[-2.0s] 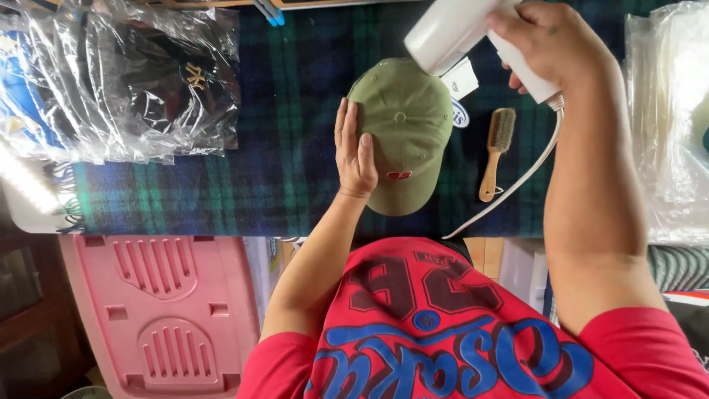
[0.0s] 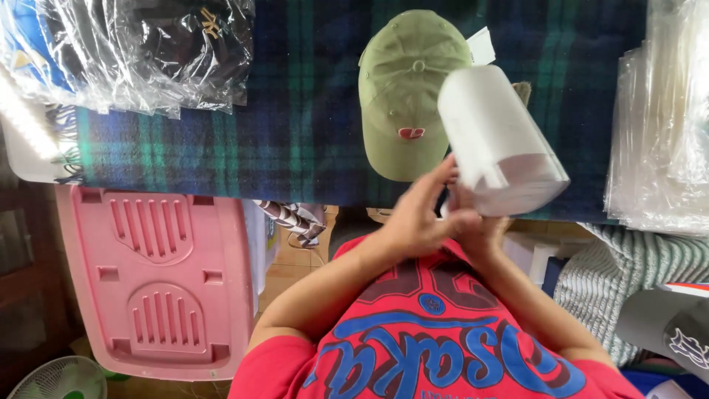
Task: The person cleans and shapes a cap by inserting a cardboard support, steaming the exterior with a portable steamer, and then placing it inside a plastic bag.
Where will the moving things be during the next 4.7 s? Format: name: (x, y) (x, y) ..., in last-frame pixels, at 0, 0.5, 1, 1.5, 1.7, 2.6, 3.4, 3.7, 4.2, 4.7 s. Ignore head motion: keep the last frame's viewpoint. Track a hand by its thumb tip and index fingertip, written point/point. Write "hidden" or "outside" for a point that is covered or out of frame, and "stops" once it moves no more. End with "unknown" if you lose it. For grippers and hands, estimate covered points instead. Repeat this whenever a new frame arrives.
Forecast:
green baseball cap: (410, 91) (405, 95) (408, 91) (406, 93) (418, 118) (422, 88) (422, 102) (417, 98) (414, 100) (413, 103)
white handheld steamer: (496, 142) (371, 159) (359, 165) (358, 168) (375, 102) (391, 166) (374, 172) (400, 183) (527, 122) outside
left hand: (458, 207)/(439, 161) (373, 188)/(352, 158) (343, 177)/(341, 169) (373, 181)/(348, 155) (377, 139)/(357, 115) (368, 193)/(365, 176) (364, 157)/(370, 157) (366, 156)/(373, 156) (363, 98)/(354, 77) (424, 16)/(424, 35)
right hand: (465, 200)/(463, 192) (425, 75)/(420, 55) (427, 54)/(420, 31) (428, 56)/(422, 32) (431, 55)/(425, 32) (420, 227)/(421, 188) (396, 206)/(411, 189) (421, 213)/(434, 194) (527, 168)/(525, 174) (495, 28)/(494, 21)

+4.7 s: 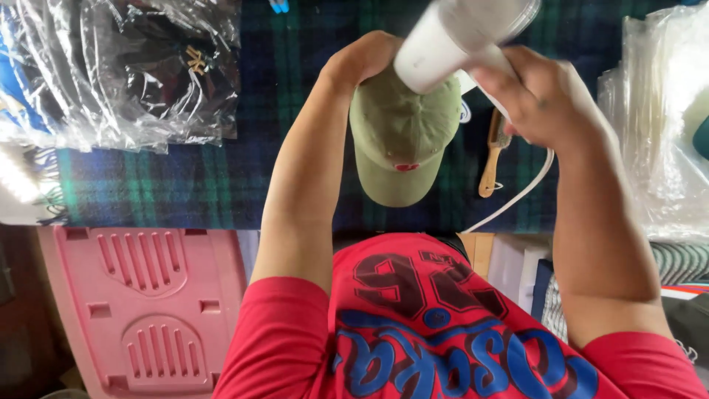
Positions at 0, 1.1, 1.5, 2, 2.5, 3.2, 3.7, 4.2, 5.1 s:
green baseball cap: (403, 127) (409, 125) (409, 125) (410, 120) (403, 51) (388, 53) stops
white handheld steamer: (463, 42) (231, 108) (283, 131) (274, 135) stops
teal baseball cap: (702, 140) (702, 140) (702, 140) (702, 140) (702, 140) outside outside outside (690, 144)
clear plastic bag: hidden hidden hidden hidden hidden hidden outside outside (601, 183)
white and blue paper tags: (465, 94) (465, 94) (465, 94) (470, 81) (472, 63) (453, 73) stops
left hand: (411, 47)/(411, 62) (261, 164)/(234, 159) (280, 165)/(269, 154) (359, 110)/(356, 95) (344, 41)/(358, 31) outside outside outside (663, 105)/(681, 71)
right hand: (484, 75)/(481, 61) (336, 191)/(329, 162) (471, 123)/(471, 120) (466, 99)/(454, 103) (465, 31)/(442, 36) outside outside outside outside

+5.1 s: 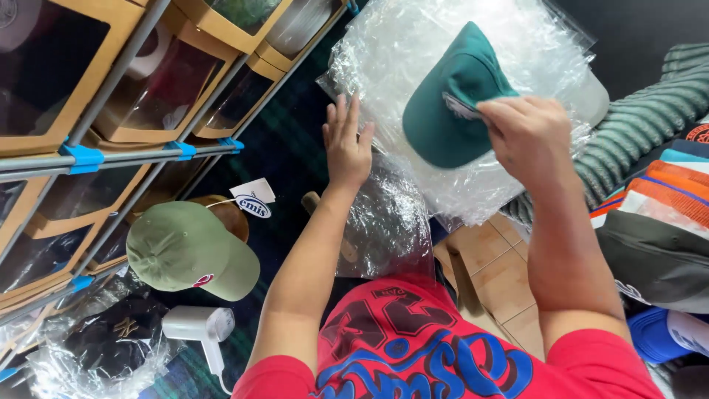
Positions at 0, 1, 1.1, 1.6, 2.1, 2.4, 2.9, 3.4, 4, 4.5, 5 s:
green baseball cap: (188, 250) (188, 250) (188, 250) (188, 250) (188, 250) (188, 250) (188, 250) (188, 250) (196, 253) (194, 277) (255, 288)
teal baseball cap: (456, 100) (509, 58) stops
clear plastic bag: (382, 216) (408, 196) (405, 193) (313, 277) (242, 373) (246, 366) (257, 343) (244, 333) (213, 342) stops
wooden-handled brush: (327, 222) (330, 218) (334, 202) (310, 226) (276, 261) (276, 261) (276, 261) (288, 226) (306, 206) stops
white and blue paper tags: (254, 198) (254, 198) (254, 198) (254, 198) (254, 198) (254, 198) (254, 198) (254, 198) (256, 215) hidden hidden
left hand: (372, 126)/(356, 97) (341, 226)/(319, 221) (339, 206)/(320, 201) (231, 312)/(213, 311) (231, 357)/(231, 349) (220, 366)/(220, 360) (251, 357)/(249, 327) (250, 311)/(247, 296) (158, 278)/(153, 259) (160, 293)/(142, 280) (210, 295)/(218, 294)
right hand: (496, 108)/(486, 104) (436, 205)/(434, 191) (427, 200)/(432, 190) (324, 264)/(335, 257) (293, 316)/(300, 308) (328, 271)/(333, 261) (315, 254)/(320, 240) (325, 227)/(314, 204) (188, 247)/(201, 207) (191, 268)/(181, 243) (245, 252)/(258, 261)

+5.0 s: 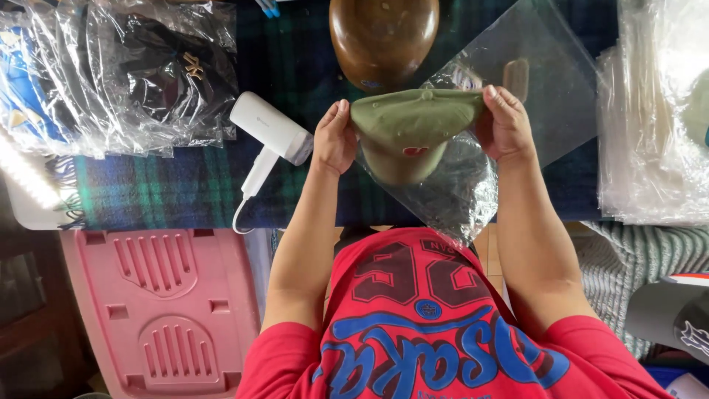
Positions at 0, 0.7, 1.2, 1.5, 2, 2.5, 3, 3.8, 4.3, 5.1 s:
green baseball cap: (412, 131) (409, 163) (428, 147) (430, 147) (418, 152) (537, 165) (561, 170) (564, 177) (515, 157) (458, 149)
clear plastic bag: (487, 122) (487, 122) (487, 122) (475, 132) (474, 127) (436, 137) (484, 121) (488, 121) (462, 129) (429, 135)
white and blue paper tags: hidden (461, 75) (462, 91) (463, 101) (445, 104) hidden hidden hidden hidden hidden
left hand: (345, 103)/(353, 110) (377, 199)/(381, 197) (382, 192)/(379, 188) (408, 192)/(400, 190) (379, 197)/(375, 196) (317, 166)/(313, 149) (424, 160)/(426, 160) (477, 156)/(482, 161) (488, 164)/(499, 162) (506, 213)/(512, 194)
right hand: (480, 81)/(477, 101) (425, 164)/(436, 127) (441, 151)/(433, 134) (450, 144)/(445, 131) (434, 153)/(436, 131) (553, 171)/(562, 148) (575, 186)/(580, 164) (573, 198)/(586, 176) (509, 179)/(528, 160) (483, 180)/(493, 173)

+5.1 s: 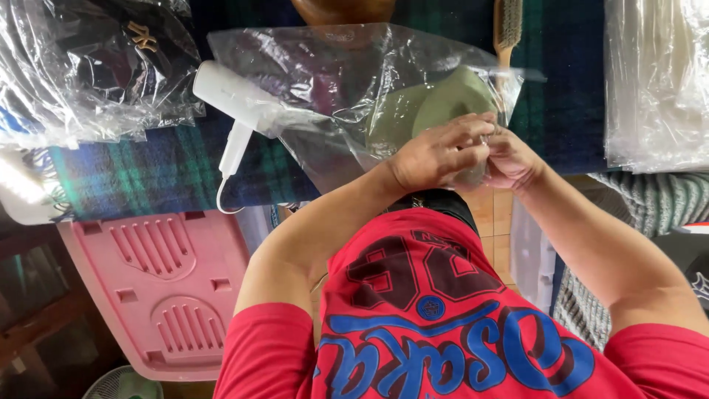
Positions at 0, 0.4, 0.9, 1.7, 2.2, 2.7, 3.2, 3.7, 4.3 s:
green baseball cap: (438, 111) (442, 124) (441, 114) (457, 117) (456, 125) (459, 126) (432, 117) (413, 103) (397, 112)
clear plastic bag: (371, 100) (402, 97) (420, 99) (440, 112) (455, 110) (453, 111) (430, 107) (445, 100) (457, 114)
white and blue paper tags: hidden hidden (467, 181) (471, 193) (474, 201) (471, 189) hidden hidden (460, 189)
left hand: (487, 180)/(493, 158) (506, 197)/(517, 185) (402, 141)/(371, 112) (469, 219)/(471, 218) (417, 172)/(403, 136) (340, 144)/(336, 137) (505, 173)/(507, 168) (495, 182)/(498, 155) (347, 138)/(343, 120)
right hand: (465, 144)/(475, 135) (468, 154)/(462, 138) (459, 124)/(454, 115) (496, 148)/(490, 137) (473, 134)/(477, 125) (482, 126)/(481, 107) (430, 112)/(438, 96) (426, 104)/(427, 83) (411, 115)/(413, 87)

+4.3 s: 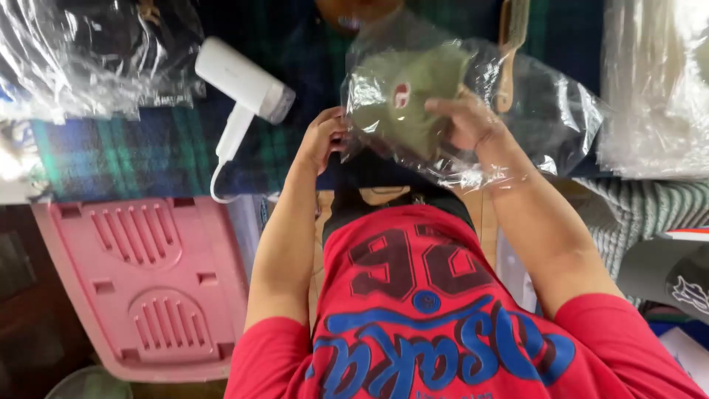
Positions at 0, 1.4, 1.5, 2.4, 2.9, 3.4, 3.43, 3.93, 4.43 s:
green baseball cap: (405, 98) (390, 108) (390, 107) (440, 112) (435, 118) (424, 111) (422, 111) (429, 98) (478, 76)
clear plastic bag: (465, 102) (426, 91) (425, 91) (454, 86) (455, 83) (475, 85) (474, 86) (492, 75) (527, 47)
white and blue paper tags: (463, 177) (515, 112) (511, 112) (534, 112) (517, 98) (462, 73) (462, 73) (483, 55) hidden
left hand: (350, 125)/(346, 107) (351, 139)/(342, 142) (347, 136)/(333, 140) (528, 47)/(537, 61) (529, 62)/(534, 77) (524, 10)/outside (515, 11)/outside outside outside
right hand: (420, 101)/(423, 73) (505, 127)/(525, 113) (523, 116)/(532, 116) (553, 123)/(557, 116) (543, 86)/(547, 81) (642, 123)/(630, 118) (609, 136)/(606, 129) (554, 125)/(537, 120) (608, 82)/(596, 85)

